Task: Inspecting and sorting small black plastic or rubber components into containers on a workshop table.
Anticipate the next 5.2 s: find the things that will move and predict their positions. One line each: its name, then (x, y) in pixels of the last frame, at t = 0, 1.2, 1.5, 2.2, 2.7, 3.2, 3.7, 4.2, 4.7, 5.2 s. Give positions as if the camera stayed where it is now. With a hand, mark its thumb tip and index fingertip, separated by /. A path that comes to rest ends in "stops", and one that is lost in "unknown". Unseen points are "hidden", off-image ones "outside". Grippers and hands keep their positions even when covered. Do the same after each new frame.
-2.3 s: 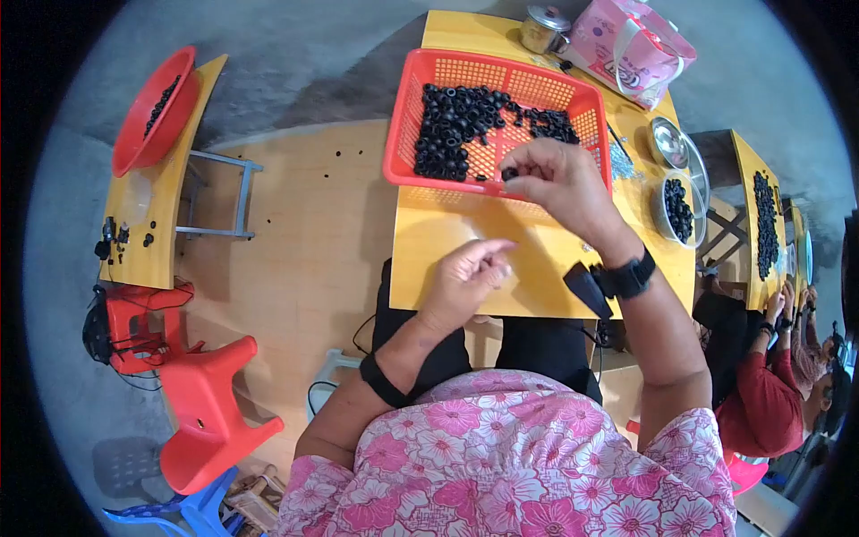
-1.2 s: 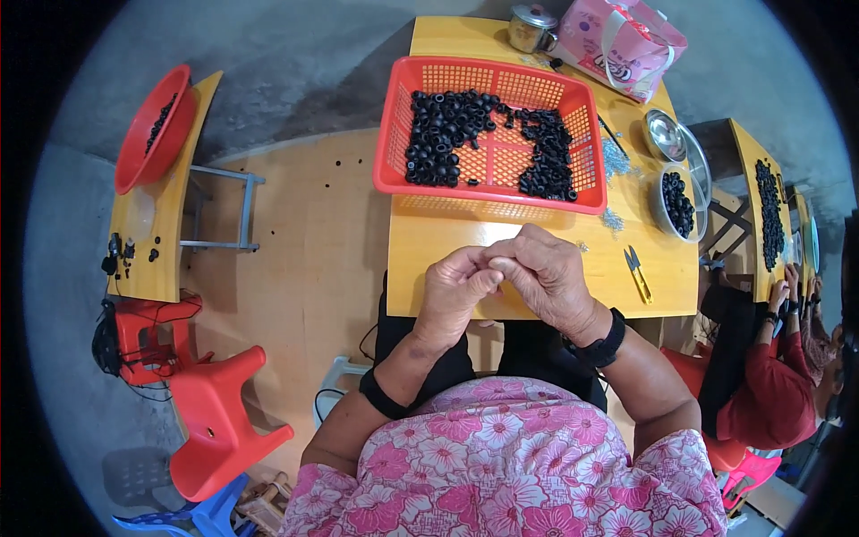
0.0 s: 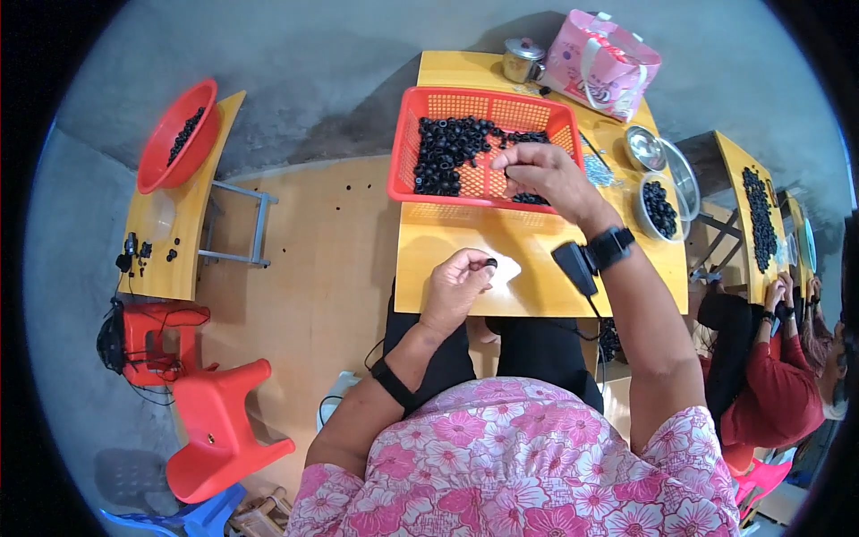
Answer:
black round plastic cap: (491, 263) (508, 383) (508, 380) (505, 375) (510, 365) (525, 363) (523, 377) (519, 391) (513, 394) (519, 404)
small black plastic insert: (507, 170) hidden hidden hidden hidden hidden hidden (582, 349) (556, 375) (540, 396)
tiny metal spring: hidden hidden hidden hidden hidden (534, 363) (530, 376) (525, 390) hidden hidden
left hand: (490, 269)/(491, 261) (504, 387)/(508, 378) (507, 385)/(510, 375) (506, 380)/(506, 369) (508, 370)/(511, 362) (524, 375)/(523, 363) (522, 390)/(520, 381) (516, 404)/(516, 389) (510, 407)/(511, 392) (515, 414)/(514, 399)
right hand: (509, 176)/(500, 172) (611, 275)/(601, 276) (606, 244)/(608, 239) (605, 233)/(603, 232) (602, 244)/(601, 241) (554, 362)/(552, 360) (543, 399)/(537, 388) (572, 351)/(562, 339) (568, 373)/(552, 371) (549, 399)/(532, 381)

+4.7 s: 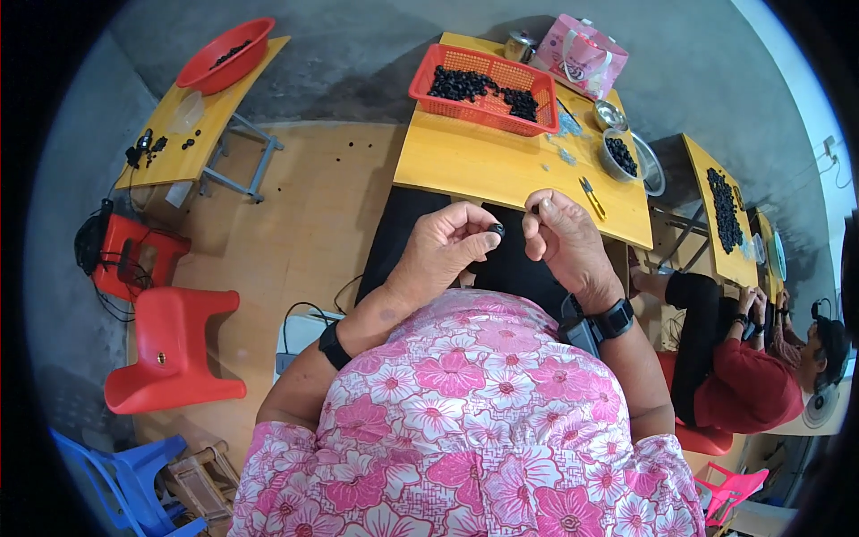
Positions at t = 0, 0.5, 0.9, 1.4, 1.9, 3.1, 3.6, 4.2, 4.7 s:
small black plastic insert: (536, 209) (522, 221) (519, 220) (512, 227) (510, 228) (506, 228) stops
right hand: (545, 204)/(531, 208) (532, 220)/(515, 206) (530, 217)/(514, 209) (523, 224)/(509, 216) (521, 225)/(506, 219) (518, 226)/(505, 218) (514, 227)/(506, 220) (509, 230)/(500, 225) (512, 226)/(499, 220)

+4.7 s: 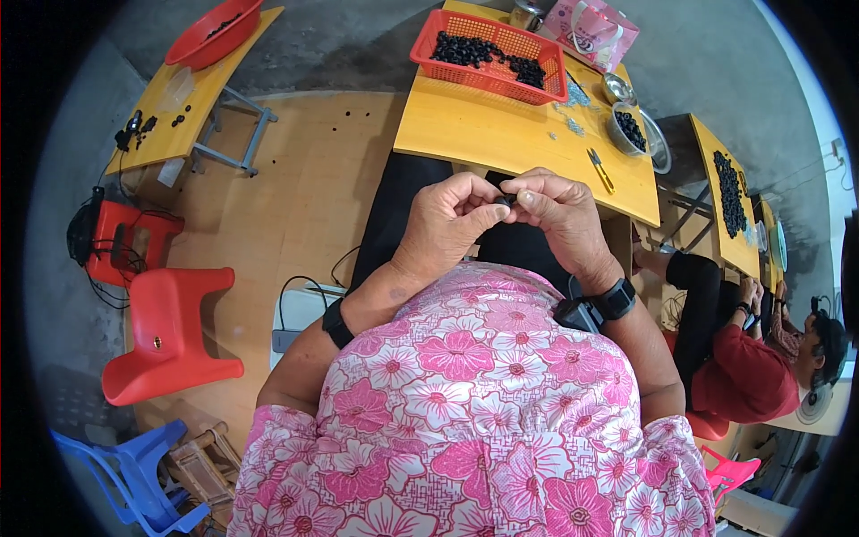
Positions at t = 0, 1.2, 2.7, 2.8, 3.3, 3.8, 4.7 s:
black round plastic cap: (502, 201) (498, 204) (499, 193) (497, 194) (499, 188) (631, 129) hidden
left hand: (502, 209)/(498, 205) (495, 215)/(495, 198) (514, 212)/(506, 165) (513, 215)/(505, 168) (499, 214)/(495, 164) (484, 214)/(496, 189) (483, 159)/(492, 146)
right hand: (521, 194)/(507, 188) (519, 192)/(500, 209) (503, 207)/(497, 189) (501, 209)/(497, 192) (501, 195)/(494, 187) (623, 130)/(627, 127) (527, 77)/(518, 59)

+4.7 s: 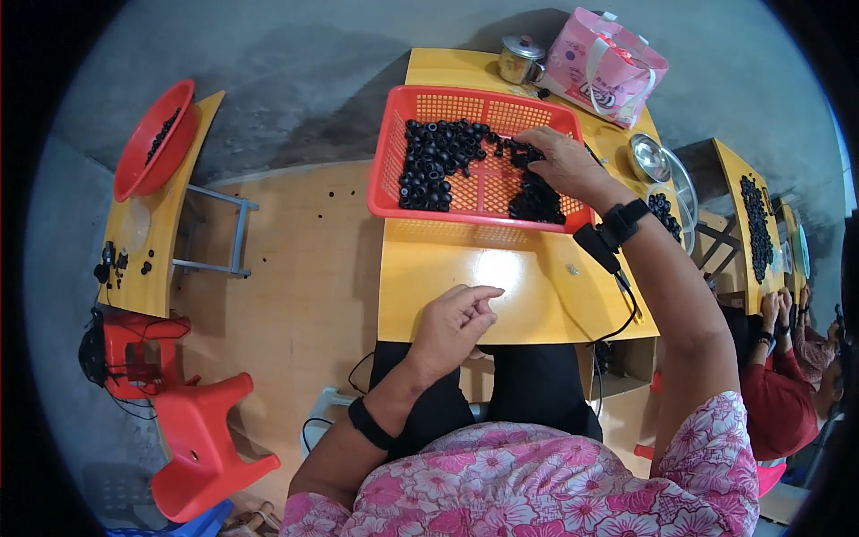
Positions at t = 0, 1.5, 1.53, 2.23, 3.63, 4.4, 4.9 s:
black round plastic cap: hidden hidden hidden hidden (528, 348) (511, 315) (508, 316)
left hand: (489, 319)/(499, 296) (488, 324)/(500, 299) (488, 324)/(500, 299) (489, 321)/(500, 296) (522, 360)/(527, 339) (511, 324)/(510, 316) (508, 323)/(508, 316)
right hand: (534, 166)/(520, 138) (521, 192)/(488, 180) (521, 188)/(490, 175) (535, 196)/(519, 185) (543, 339)/(533, 358) (609, 268)/(607, 264) (611, 256)/(610, 252)

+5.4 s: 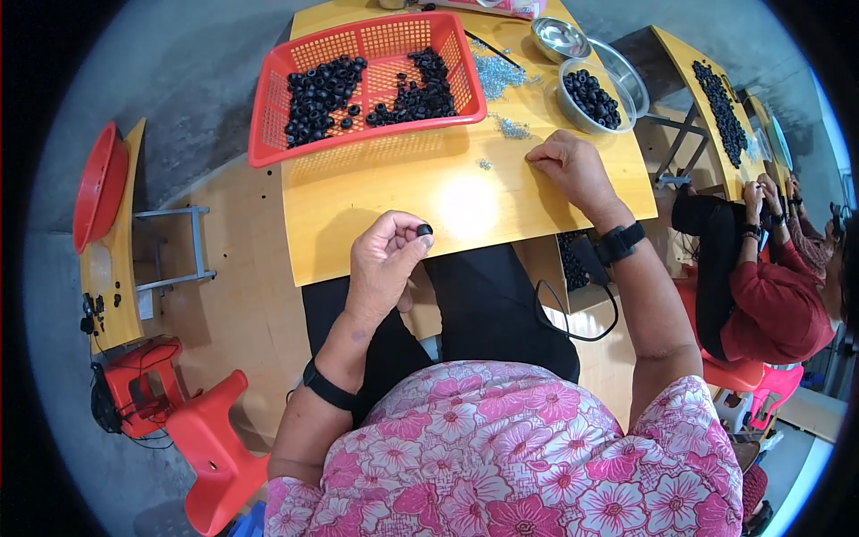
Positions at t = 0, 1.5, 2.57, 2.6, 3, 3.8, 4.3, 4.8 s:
black round plastic cap: (424, 231) (432, 265) (408, 228) (409, 226) (416, 231) (418, 232) (418, 229) (416, 225)
tiny metal spring: (528, 160) (439, 261) hidden hidden hidden hidden hidden hidden
left hand: (425, 240)/(423, 231) (435, 277)/(432, 266) (410, 240)/(409, 227) (409, 239)/(409, 225) (414, 242)/(413, 229) (415, 243)/(416, 233) (414, 243)/(414, 230) (416, 237)/(415, 225)
right hand: (540, 164)/(534, 158) (446, 265)/(440, 253) (431, 155)/(419, 141) (433, 132)/(421, 120) (405, 115)/(395, 107) (403, 113)/(402, 106) (407, 114)/(401, 114) (412, 101)/(402, 100)

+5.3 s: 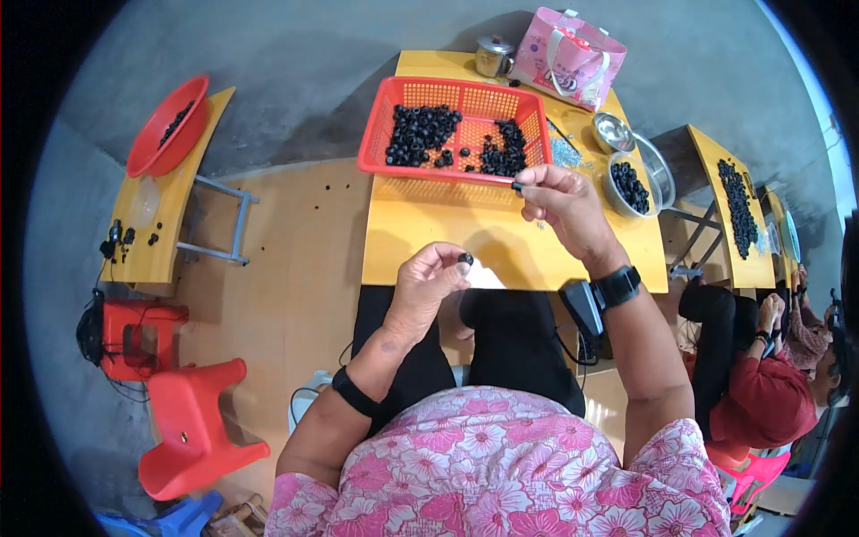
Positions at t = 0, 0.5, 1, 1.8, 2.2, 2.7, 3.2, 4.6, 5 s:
black round plastic cap: (466, 259) (476, 288) (492, 327) (509, 355) (506, 348) (503, 352) (499, 350) (492, 338) (492, 338)
small black plastic insert: (517, 185) (486, 282) (501, 316) (529, 341) (528, 337) (517, 346) (515, 348) (505, 332) (502, 333)
left hand: (464, 268)/(464, 256) (475, 299)/(473, 284) (491, 343)/(490, 322) (507, 369)/(509, 350) (507, 362)/(508, 342) (503, 365)/(504, 348) (501, 363)/(498, 349) (492, 350)/(492, 341) (492, 351)/(492, 339)
right hand: (524, 192)/(519, 185) (495, 291)/(493, 280) (512, 327)/(508, 319) (524, 353)/(516, 340) (534, 342)/(526, 330) (527, 351)/(516, 336) (522, 354)/(512, 342) (516, 334)/(501, 317) (517, 334)/(500, 319)

